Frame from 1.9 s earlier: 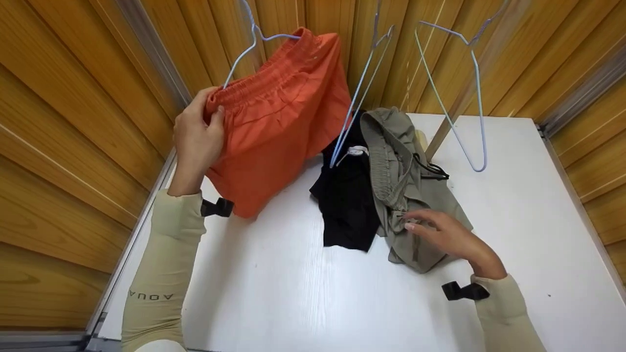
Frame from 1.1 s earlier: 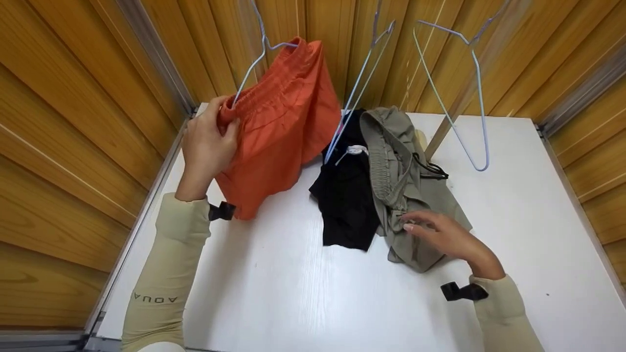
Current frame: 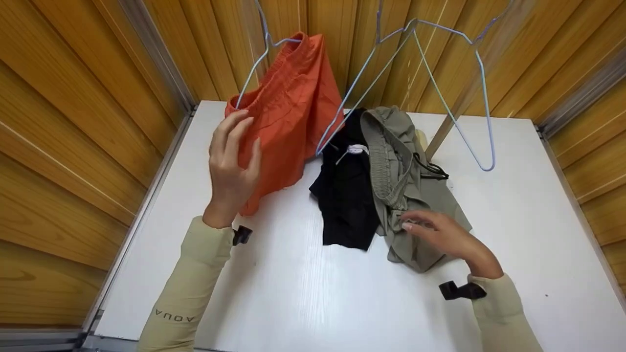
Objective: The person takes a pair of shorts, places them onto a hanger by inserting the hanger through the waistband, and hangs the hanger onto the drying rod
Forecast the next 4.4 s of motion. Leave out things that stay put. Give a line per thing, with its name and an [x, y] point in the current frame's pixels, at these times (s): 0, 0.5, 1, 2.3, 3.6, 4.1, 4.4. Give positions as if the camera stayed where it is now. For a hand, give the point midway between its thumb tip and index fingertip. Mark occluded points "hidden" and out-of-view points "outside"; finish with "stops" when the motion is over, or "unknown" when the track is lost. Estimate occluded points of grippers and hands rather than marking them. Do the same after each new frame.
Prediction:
left hand: [262, 132] [288, 159] [303, 172] [324, 186] [364, 190] [372, 192] [378, 195]
right hand: [408, 225] [409, 216] [408, 208] [393, 200] [373, 196] [378, 189] [379, 188]

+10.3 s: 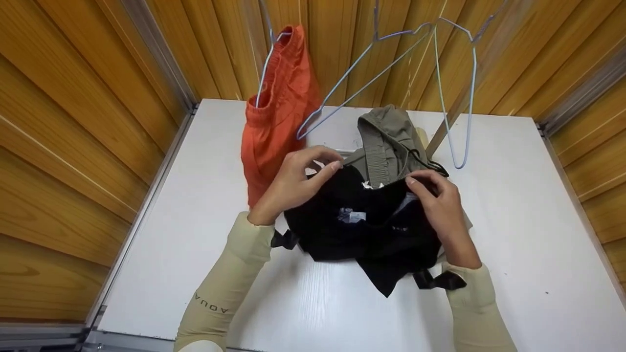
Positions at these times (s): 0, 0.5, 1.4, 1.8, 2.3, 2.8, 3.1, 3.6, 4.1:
blue wire hanger: [373, 64] [373, 64] [373, 64] [370, 64] [368, 65] [365, 61] [362, 53] [362, 51] [357, 67]
left hand: [346, 166] [329, 122] [327, 118] [335, 123] [339, 122] [338, 119] [335, 116] [329, 118] [319, 132]

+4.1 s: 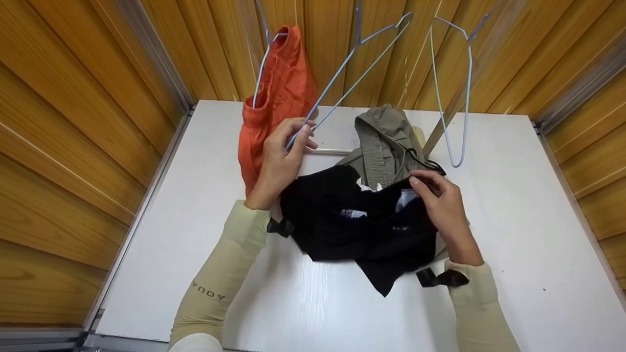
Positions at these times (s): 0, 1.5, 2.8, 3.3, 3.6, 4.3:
blue wire hanger: [353, 66] [340, 150] [330, 187] [337, 198] [343, 201] [357, 208]
left hand: [316, 132] [277, 192] [257, 215] [268, 217] [274, 217] [292, 217]
right hand: [417, 177] [428, 171] [427, 173] [415, 188] [412, 193] [405, 196]

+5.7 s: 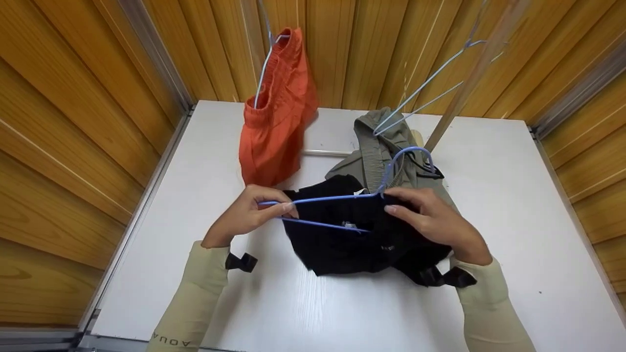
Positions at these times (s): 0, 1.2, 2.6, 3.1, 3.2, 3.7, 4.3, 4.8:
blue wire hanger: [370, 210] [383, 200] [392, 198] [397, 195] [398, 194] [405, 194] stops
black shorts: [364, 230] [364, 228] [364, 226] [366, 221] [366, 220] [366, 218] stops
left hand: [297, 215] [314, 209] [328, 207] [316, 195] [315, 195] [307, 186] [302, 180] [297, 175]
right hand: [390, 207] [402, 200] [410, 197] [418, 197] [419, 197] [424, 198] stops

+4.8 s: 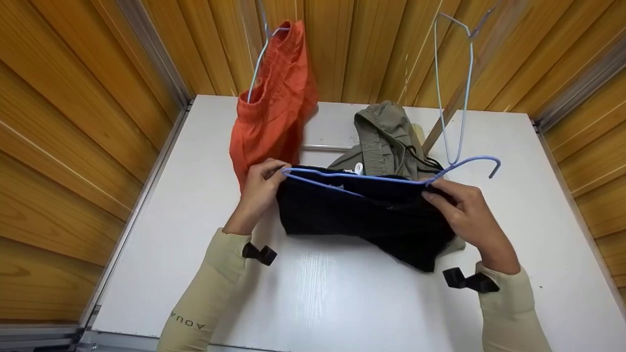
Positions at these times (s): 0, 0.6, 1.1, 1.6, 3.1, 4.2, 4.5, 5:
blue wire hanger: [408, 192] [405, 192] [404, 191] [398, 194] [383, 195] [393, 194] [392, 192] [385, 189]
black shorts: [366, 210] [364, 208] [363, 207] [363, 209] [385, 219] [388, 218] [387, 219] [379, 217]
left hand: [296, 171] [294, 168] [295, 163] [300, 163] [332, 181] [330, 195] [326, 195] [317, 193]
right hand: [426, 193] [423, 194] [421, 196] [415, 200] [398, 188] [411, 186] [414, 185] [425, 185]

